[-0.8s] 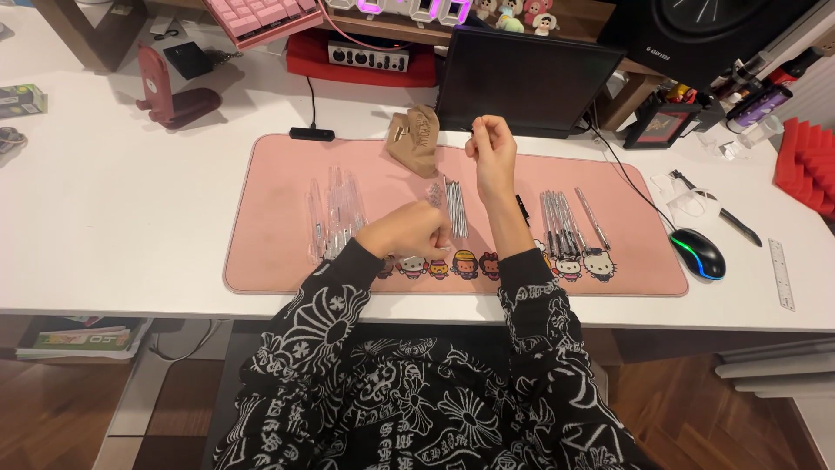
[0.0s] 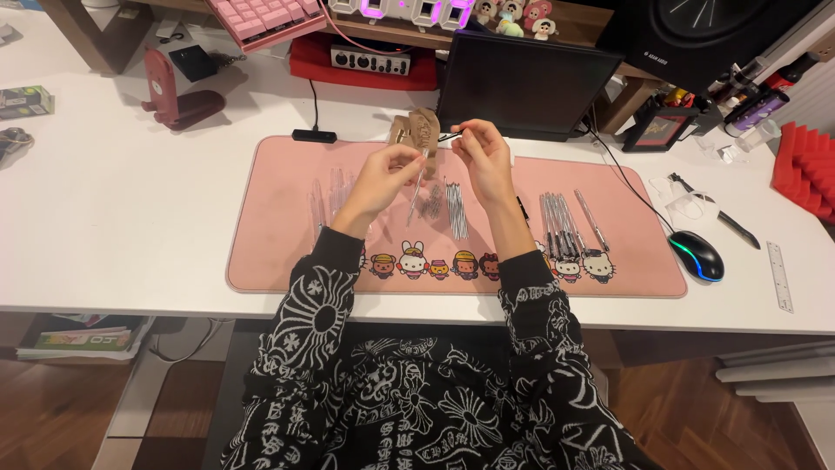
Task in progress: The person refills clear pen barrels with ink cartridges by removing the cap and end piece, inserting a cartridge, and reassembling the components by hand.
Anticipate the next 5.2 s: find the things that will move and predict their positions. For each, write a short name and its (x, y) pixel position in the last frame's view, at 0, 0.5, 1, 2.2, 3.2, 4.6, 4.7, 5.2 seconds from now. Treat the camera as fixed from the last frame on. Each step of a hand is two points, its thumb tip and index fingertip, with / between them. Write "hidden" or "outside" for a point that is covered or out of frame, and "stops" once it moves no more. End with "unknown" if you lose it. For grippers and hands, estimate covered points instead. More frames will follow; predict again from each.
clear pen barrel: (417, 185) (419, 188) (423, 196) (425, 197) (421, 196) (429, 189) (433, 189) (430, 173)
black pen end piece: (449, 136) (458, 144) (453, 153) (449, 158) (436, 157) (449, 148) (449, 149) (442, 137)
left hand: (426, 160)/(425, 154) (428, 165)/(427, 159) (436, 174)/(437, 167) (439, 180)/(441, 172) (434, 167)/(433, 162) (439, 180)/(442, 172) (442, 181)/(445, 175) (437, 171)/(437, 161)
right hand: (465, 130)/(463, 121) (471, 129)/(470, 122) (459, 134)/(457, 126) (454, 135)/(458, 133) (442, 143)/(436, 140) (459, 136)/(456, 127) (455, 138)/(454, 127) (433, 152)/(446, 120)

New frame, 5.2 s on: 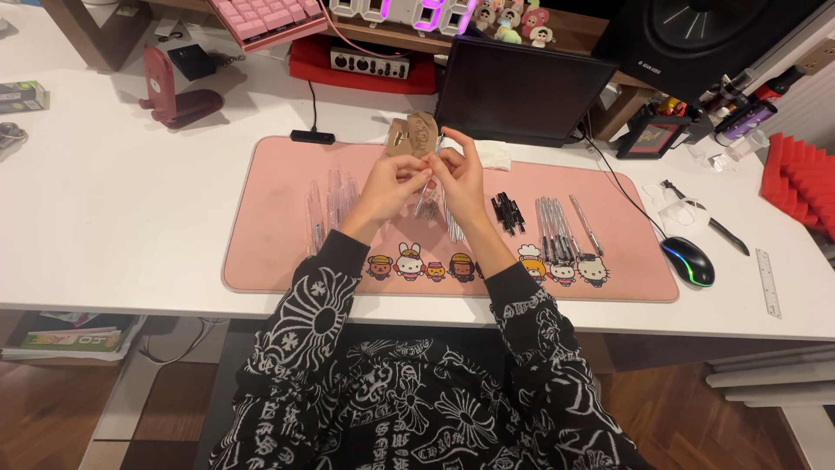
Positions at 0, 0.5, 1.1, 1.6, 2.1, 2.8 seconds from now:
clear pen barrel: (428, 176) (429, 164) (435, 150) (400, 152) (402, 145) (420, 150)
black pen end piece: (440, 141) (453, 140) (467, 145) (423, 170) (432, 164) (457, 164)
left hand: (435, 174)/(435, 164) (426, 163)/(433, 159) (412, 144)/(422, 143) (375, 124)/(388, 134) (386, 126)/(397, 136) (401, 134)/(409, 137)
right hand: (430, 156)/(444, 124) (442, 150)/(463, 116) (455, 144)/(463, 129) (430, 174)/(414, 149) (450, 167)/(426, 146) (489, 149)/(442, 149)

